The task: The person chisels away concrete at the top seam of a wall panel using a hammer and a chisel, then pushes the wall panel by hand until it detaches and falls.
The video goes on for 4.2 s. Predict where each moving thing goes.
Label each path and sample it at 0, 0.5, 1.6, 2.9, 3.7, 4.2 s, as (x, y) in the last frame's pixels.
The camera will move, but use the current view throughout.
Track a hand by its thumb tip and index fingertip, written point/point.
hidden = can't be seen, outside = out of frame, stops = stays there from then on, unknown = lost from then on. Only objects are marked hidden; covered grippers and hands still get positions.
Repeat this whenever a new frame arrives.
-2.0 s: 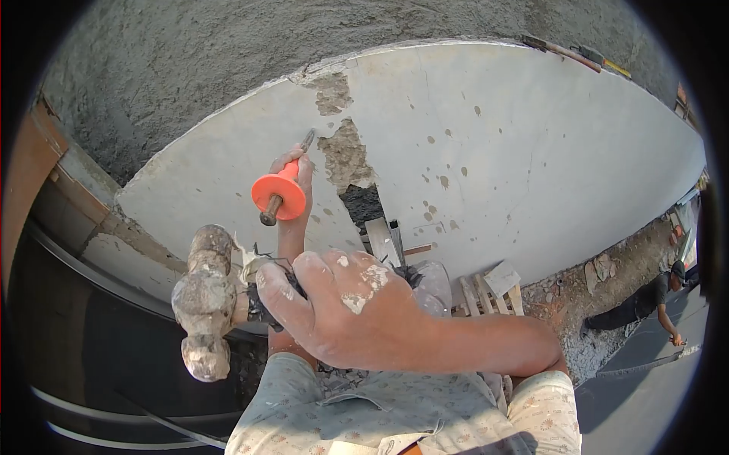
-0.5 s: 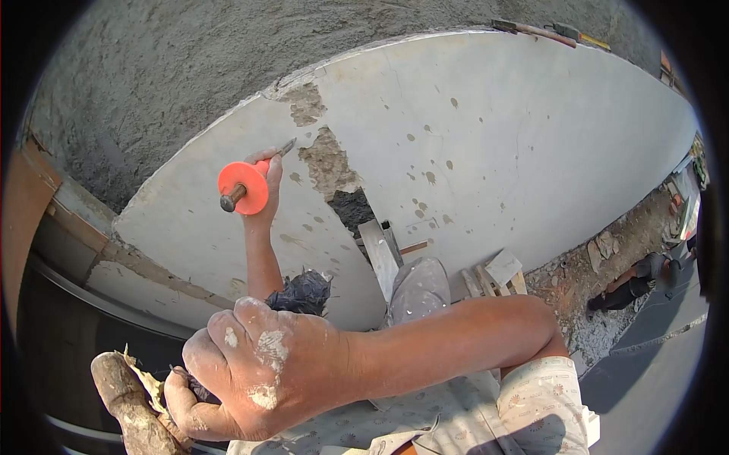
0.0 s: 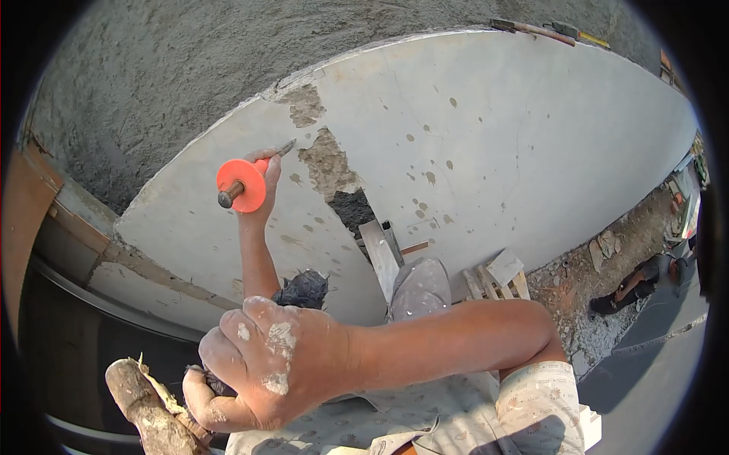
steel chisel with orange grip and guard: (247, 182) (258, 186) (274, 127) (247, 127) (293, 97) (318, 92)
ball-peen hammer with black wrapped handle: (182, 407) (192, 340) (180, 65) (407, 123) (468, 161) (523, 89)
left hand: (277, 157)/(273, 153) (286, 162)/(282, 158) (289, 137)/(278, 114) (271, 135)/(266, 128) (301, 122)/(298, 94) (305, 112)/(312, 103)
right hand: (224, 354)/(205, 343) (248, 298)/(233, 275) (176, 139)/(192, 72) (376, 146)/(399, 139) (434, 206)/(456, 152) (515, 88)/(417, 74)

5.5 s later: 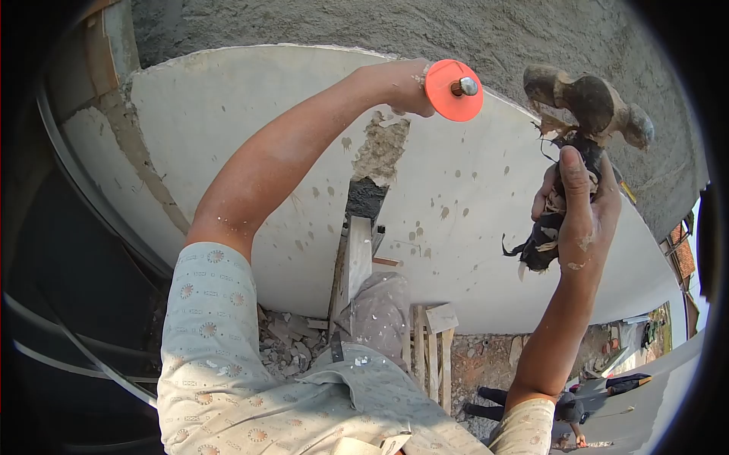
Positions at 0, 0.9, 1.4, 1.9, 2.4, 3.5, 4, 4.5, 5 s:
steel chisel with orange grip and guard: (450, 91) (446, 106) (449, 98) (410, 69) (462, 103) (473, 99) (470, 93) (467, 93) (466, 86)
ball-peen hammer with black wrapped handle: (579, 148) (526, 159) (516, 155) (598, 227) (631, 262) (630, 215) (628, 187) (632, 220) (638, 191)
left hand: (423, 101)/(433, 96) (435, 109)/(439, 105) (425, 116)/(427, 112) (419, 102)/(421, 74) (455, 115)/(458, 101) (454, 111)/(457, 102) (454, 107)/(458, 98) (451, 107)/(453, 98) (451, 102)/(460, 90)
right hand: (573, 142)/(563, 152) (500, 162)/(506, 169) (503, 160)/(510, 172) (589, 227)/(589, 202) (635, 276)/(631, 221) (660, 193)/(631, 179) (644, 161)/(621, 157) (662, 183)/(643, 162) (674, 158)/(649, 143)

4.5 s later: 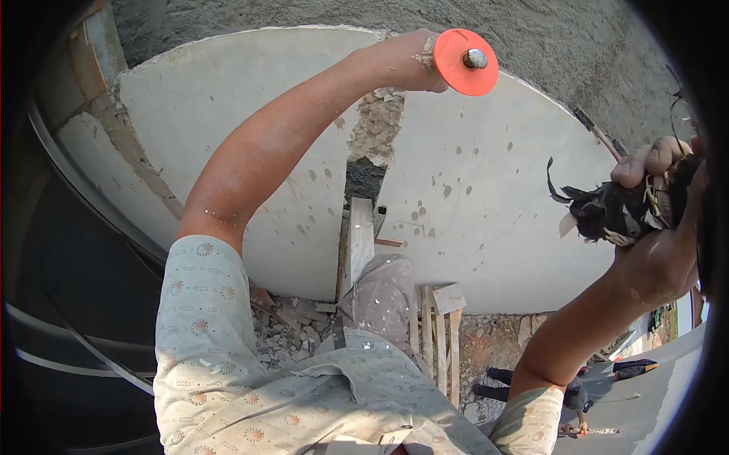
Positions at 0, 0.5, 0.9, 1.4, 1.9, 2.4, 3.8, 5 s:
steel chisel with orange grip and guard: (461, 64) (460, 56) (456, 51) (468, 59) (408, 133) (341, 254) (398, 355) (400, 353)
ball-peen hammer with black wrapped handle: (649, 202) (656, 170) (626, 102) (636, 142) (532, 245) (408, 312) (426, 344) (422, 342)
left hand: (444, 78)/(446, 69) (444, 73)/(454, 61) (440, 70)/(452, 59) (449, 72)/(461, 62) (416, 172)/(413, 158) (367, 273)/(359, 273) (383, 234)/(377, 217) (311, 283)/(311, 272)

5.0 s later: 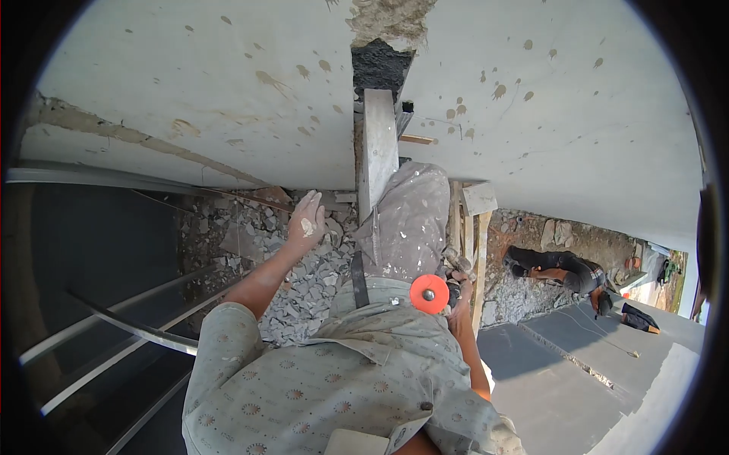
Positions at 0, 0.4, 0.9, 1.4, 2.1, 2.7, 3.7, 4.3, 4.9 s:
steel chisel with orange grip and guard: (429, 293) (434, 282) (396, 216) (409, 25) outside outside outside outside outside
ball-peen hammer with black wrapped handle: (456, 282) (484, 252) (470, 294) (497, 289) (370, 333) (276, 448) (307, 435) outside outside
left hand: (320, 207)/(319, 193) (445, 261)/(448, 255) (402, 195)/(415, 190) outside unknown
right hand: (457, 273)/(450, 275) (478, 256)/(480, 245) (443, 307)/(447, 286) (467, 302)/(481, 270) (401, 346)/(432, 364) (353, 417)/outside (363, 405)/outside outside outside

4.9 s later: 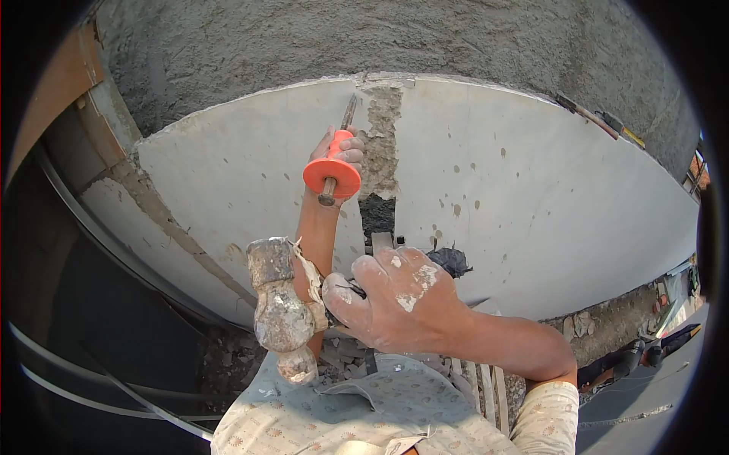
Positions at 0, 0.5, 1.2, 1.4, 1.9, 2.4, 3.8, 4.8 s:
steel chisel with orange grip and guard: (335, 166) (335, 157) (339, 157) (333, 157) (335, 158) (331, 151) (446, 82) (442, 52)
ball-peen hammer with black wrapped handle: (313, 309) (307, 303) (332, 243) (297, 368) (319, 361) (342, 246) (618, 157) (533, 76)
left hand: (332, 129)/(351, 128) (333, 123)/(350, 120) (340, 126)/(357, 123) (335, 124)/(352, 120) (338, 126)/(355, 122) (335, 121)/(350, 117) (394, 85)/(425, 78) (399, 68)/(416, 55)
right hand: (354, 307)/(342, 290) (342, 295)/(345, 282) (355, 267)/(357, 244) (328, 329)/(328, 306) (341, 310)/(350, 288) (365, 277)/(371, 261) (648, 135)/(619, 129) (517, 53)/(527, 76)

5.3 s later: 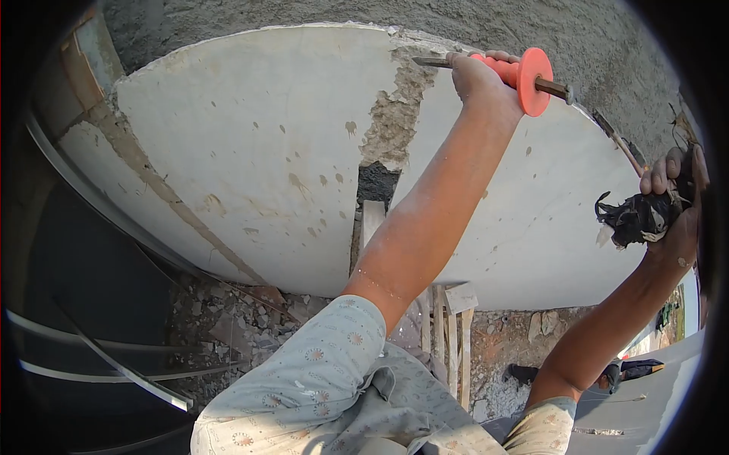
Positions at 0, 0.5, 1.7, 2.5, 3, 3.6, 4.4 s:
steel chisel with orange grip and guard: (510, 75) (516, 72) (515, 57) (514, 61) (513, 60) (514, 58) (479, 113)
ball-peen hammer with black wrapped handle: (666, 202) (620, 153) (609, 145) (647, 218) (649, 207) (669, 179) (641, 260)
left hand: (481, 65)/(485, 64) (485, 59)/(491, 60) (459, 49)/(486, 49) (460, 49)/(487, 51) (472, 51)/(486, 52) (478, 46)/(487, 44) (443, 88)/(455, 98)
right hand: (691, 155)/(679, 156) (622, 136)/(613, 147) (596, 134)/(592, 154) (677, 169)/(663, 170) (670, 163)/(660, 169) (688, 149)/(674, 152) (679, 238)/(661, 225)

